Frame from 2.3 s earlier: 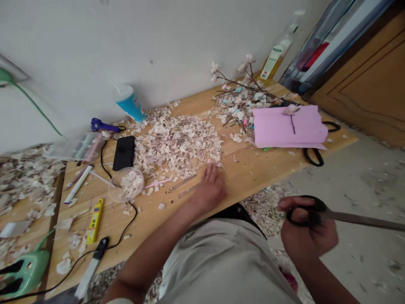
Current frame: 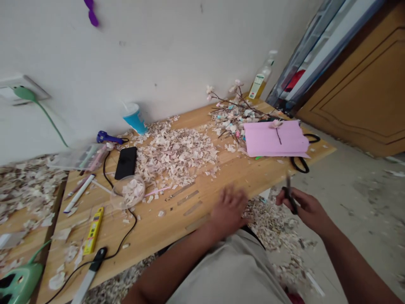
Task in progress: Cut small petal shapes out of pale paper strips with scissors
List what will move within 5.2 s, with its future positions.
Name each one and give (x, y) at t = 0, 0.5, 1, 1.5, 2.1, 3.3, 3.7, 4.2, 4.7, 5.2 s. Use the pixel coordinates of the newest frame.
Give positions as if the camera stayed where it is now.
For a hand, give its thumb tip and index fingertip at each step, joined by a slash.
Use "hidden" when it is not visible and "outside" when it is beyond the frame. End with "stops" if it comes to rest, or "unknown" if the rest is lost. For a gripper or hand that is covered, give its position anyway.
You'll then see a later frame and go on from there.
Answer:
black-handled scissors: (289, 193) (247, 178) (240, 176) (202, 175) stops
left hand: (252, 221)/(248, 198) (211, 171)/(207, 168) (203, 166)/(208, 161) (189, 165)/(186, 164) (190, 166)/(188, 166) (185, 164)/(181, 161) (189, 166)/(184, 163) stops
right hand: (278, 201)/(276, 198) (240, 183)/(243, 180) (234, 182)/(236, 177) (203, 183)/(204, 178) stops

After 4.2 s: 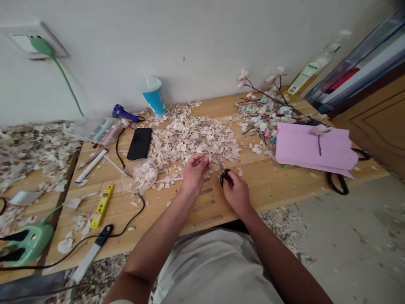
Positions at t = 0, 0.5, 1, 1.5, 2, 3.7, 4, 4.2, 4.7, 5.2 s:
black-handled scissors: (223, 172) (220, 174) (220, 174) (220, 174) (226, 172) (393, 269) (340, 202) (275, 163) (249, 138) (248, 160)
left hand: (210, 159)/(204, 156) (210, 160)/(204, 156) (209, 159)/(204, 157) (208, 159)/(204, 158) (209, 159)/(204, 156) (273, 219)/(282, 213) (268, 251)/(279, 243) (257, 223)/(262, 203) (228, 171)/(231, 169) (232, 174)/(228, 162)
right hand: (223, 179)/(222, 174) (220, 181)/(221, 174) (220, 180)/(220, 176) (221, 180)/(220, 175) (223, 178)/(223, 174) (356, 247)/(372, 231) (309, 195)/(309, 187) (263, 162)/(270, 160) (247, 145)/(249, 140) (239, 158)/(246, 156)

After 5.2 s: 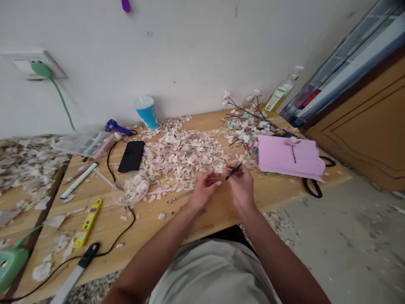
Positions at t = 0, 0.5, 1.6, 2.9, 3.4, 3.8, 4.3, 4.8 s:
black-handled scissors: (235, 169) (226, 178) (233, 201) (231, 195) stops
small pale paper petal: (225, 171) (205, 178) (206, 175) (210, 179) (215, 184) (216, 183) (215, 181) (218, 182)
left hand: (221, 182)/(218, 171) (206, 176)/(205, 175) (208, 177)/(203, 172) (212, 179)/(211, 180) (216, 182)/(215, 183) (217, 182)/(215, 182) (214, 180)/(216, 183) (217, 181)/(218, 188)
right hand: (227, 167)/(233, 165) (216, 183)/(221, 179) (229, 210)/(237, 200) (230, 204)/(233, 196) (230, 206)/(232, 202) (228, 206)/(230, 205) stops

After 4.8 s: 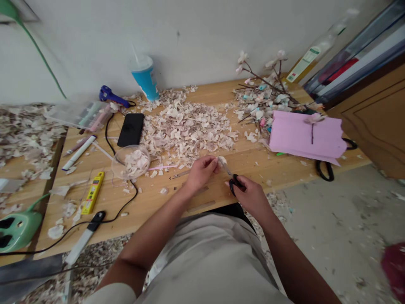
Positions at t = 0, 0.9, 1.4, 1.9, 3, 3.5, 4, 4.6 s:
black-handled scissors: (232, 177) (231, 178) (232, 177) (233, 178) (237, 164) (233, 176) (299, 198) (281, 176)
small pale paper petal: (221, 160) (219, 162) (224, 161) (225, 164) (228, 163) hidden hidden (270, 181)
left hand: (220, 159)/(221, 166) (220, 160)/(219, 164) (220, 159)/(219, 165) (222, 161)/(220, 166) (225, 164)/(228, 165) (229, 179)/(230, 174) (263, 231)/(274, 211) (192, 196)/(199, 192)
right hand: (229, 183)/(231, 185) (229, 184)/(229, 183) (230, 184)/(229, 183) (231, 184)/(231, 183) (230, 169)/(232, 165) (238, 183)/(233, 178) (294, 199)/(293, 189) (274, 179)/(272, 172)

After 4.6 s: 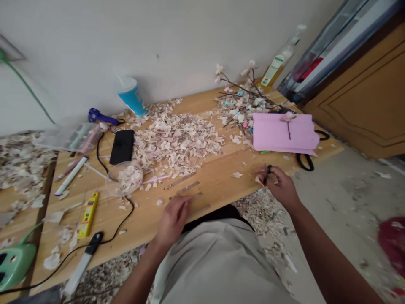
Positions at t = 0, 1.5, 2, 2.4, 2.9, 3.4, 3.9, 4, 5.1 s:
black-handled scissors: (267, 173) (226, 165) (201, 151) (207, 149) (202, 156) (203, 154) (201, 157) (200, 157) (192, 162)
small pale paper petal: (258, 179) hidden (192, 159) (191, 157) (190, 159) (190, 160) (184, 161) (183, 160) (177, 156)
left hand: (188, 203)/(194, 199) (204, 175)/(207, 172) (192, 161)/(191, 158) (187, 160)/(187, 153) (186, 159)/(187, 157) (190, 161)/(189, 160) (184, 157)/(181, 159) (184, 157)/(182, 158) (176, 153)/(176, 156)
right hand: (261, 177)/(259, 171) (223, 172)/(225, 168) (193, 159)/(195, 154) (197, 157)/(200, 152) (195, 161)/(197, 155) (194, 161)/(197, 156) (193, 162)/(196, 158) (192, 162)/(195, 158) (193, 168)/(192, 160)

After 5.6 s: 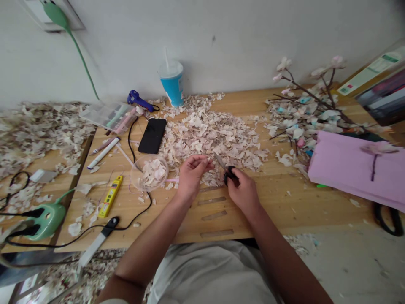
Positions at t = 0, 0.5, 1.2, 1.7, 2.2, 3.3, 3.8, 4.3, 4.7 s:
black-handled scissors: (227, 171) (225, 171) (224, 172) (223, 173) (223, 172) (222, 172) (237, 181) (220, 193) (224, 195)
small pale paper petal: (211, 161) (208, 159) (209, 158) (207, 158) (207, 160) (209, 161) (212, 175) (203, 176) (208, 182)
left hand: (209, 160)/(206, 158) (207, 158)/(206, 158) (207, 160)/(207, 157) (206, 159)/(205, 157) (207, 159)/(202, 154) (209, 161)/(207, 157) (216, 180)/(212, 171) (205, 178)/(199, 175) (211, 183)/(205, 179)
right hand: (227, 178)/(226, 170) (227, 177)/(225, 171) (228, 178)/(225, 172) (226, 180)/(225, 173) (226, 179)/(225, 173) (223, 180)/(224, 173) (224, 187)/(229, 179) (221, 202)/(224, 193) (228, 204)/(227, 197)

